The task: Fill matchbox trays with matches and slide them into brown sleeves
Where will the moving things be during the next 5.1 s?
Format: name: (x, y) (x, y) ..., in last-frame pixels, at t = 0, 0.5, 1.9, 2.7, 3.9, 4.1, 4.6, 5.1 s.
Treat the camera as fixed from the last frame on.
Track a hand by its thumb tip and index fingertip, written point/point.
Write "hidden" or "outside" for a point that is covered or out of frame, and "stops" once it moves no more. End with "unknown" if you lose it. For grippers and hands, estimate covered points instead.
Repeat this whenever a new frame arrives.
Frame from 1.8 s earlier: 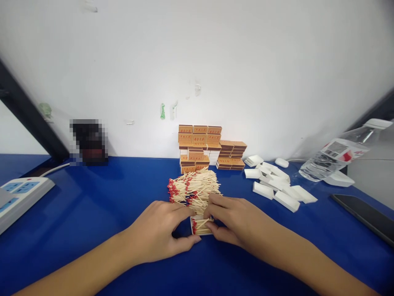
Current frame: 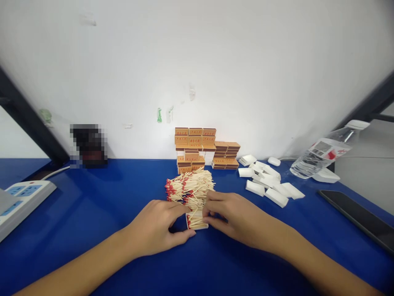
white matchbox tray with matches: (197, 220) (197, 220) (199, 219) (198, 221) (197, 238) (196, 234) (197, 225) (197, 224)
left hand: (191, 230)/(191, 217) (192, 229)/(192, 213) (193, 229)/(194, 212) (193, 231)/(193, 215) (191, 250)/(186, 235) (190, 246)/(186, 232) (191, 236)/(187, 224) (191, 234)/(187, 222)

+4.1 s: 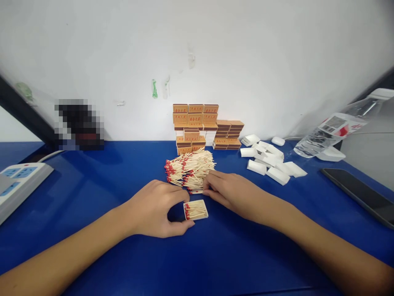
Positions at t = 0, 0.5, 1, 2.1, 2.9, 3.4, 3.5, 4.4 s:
white matchbox tray with matches: (196, 210) (196, 202) (197, 200) (197, 204) (197, 203) (195, 198) (196, 198) (197, 203)
small bunch of red-tipped matches: hidden hidden hidden (197, 182) (201, 183) (195, 189) (196, 193) hidden
left hand: (190, 220)/(185, 208) (191, 211)/(186, 201) (191, 210)/(186, 199) (191, 214)/(188, 202) (192, 212)/(189, 200) (190, 207)/(183, 198) (190, 207)/(184, 197) (191, 212)/(188, 201)
right hand: (206, 190)/(210, 193) (199, 198)/(202, 198) (206, 195)/(210, 198) (200, 182)/(203, 181) (207, 179)/(210, 182) (201, 190)/(205, 194) (199, 194)/(203, 197) (206, 188)/(203, 191)

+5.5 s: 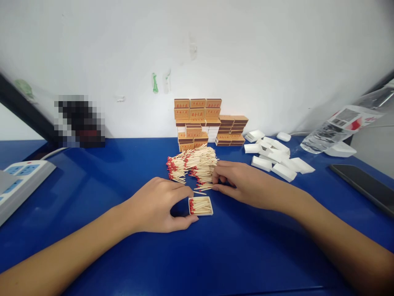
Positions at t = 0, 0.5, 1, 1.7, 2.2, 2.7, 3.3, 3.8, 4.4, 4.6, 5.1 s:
small bunch of red-tipped matches: (206, 187) (211, 186) (208, 185) (200, 196) (199, 198) hidden hidden hidden hidden hidden hidden
right hand: (215, 185)/(220, 188) (220, 183)/(227, 188) (215, 179)/(223, 184) (208, 198)/(210, 201) (207, 195)/(208, 199) (204, 198)/(207, 201) (206, 196)/(203, 198) (204, 201)/(209, 203) (206, 196)/(205, 198) (205, 198)/(205, 201) (206, 202)/(208, 205)

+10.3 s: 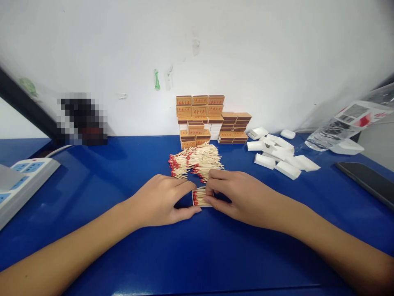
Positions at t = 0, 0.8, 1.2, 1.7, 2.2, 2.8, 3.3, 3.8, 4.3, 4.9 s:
right hand: (208, 197)/(212, 201) (208, 196)/(213, 201) (211, 195)/(207, 199) (209, 199)/(206, 206) (208, 196)/(207, 201) (218, 180)/(223, 184) (218, 178)/(214, 183) (223, 183)/(227, 186) (227, 184)/(228, 187) (227, 182)/(231, 186)

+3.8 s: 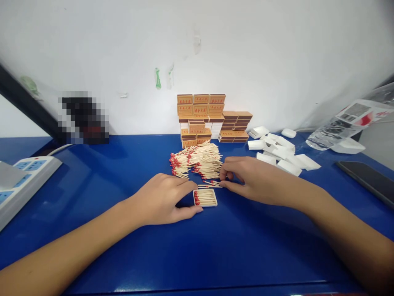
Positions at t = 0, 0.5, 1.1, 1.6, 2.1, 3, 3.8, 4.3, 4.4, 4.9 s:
red-tipped match: (214, 183) (214, 183) (217, 182) (211, 184) (204, 195) hidden hidden hidden hidden hidden
red-tipped match: hidden hidden hidden hidden hidden hidden (210, 185) (205, 191) (203, 194) hidden
right hand: (224, 181)/(228, 184) (228, 183)/(228, 185) (228, 181)/(232, 184) (220, 184)/(227, 187) (215, 197)/(216, 200) (213, 196)/(215, 201) (219, 183)/(225, 186) (215, 188)/(221, 192) (211, 193)/(216, 196) (215, 183)/(217, 186)

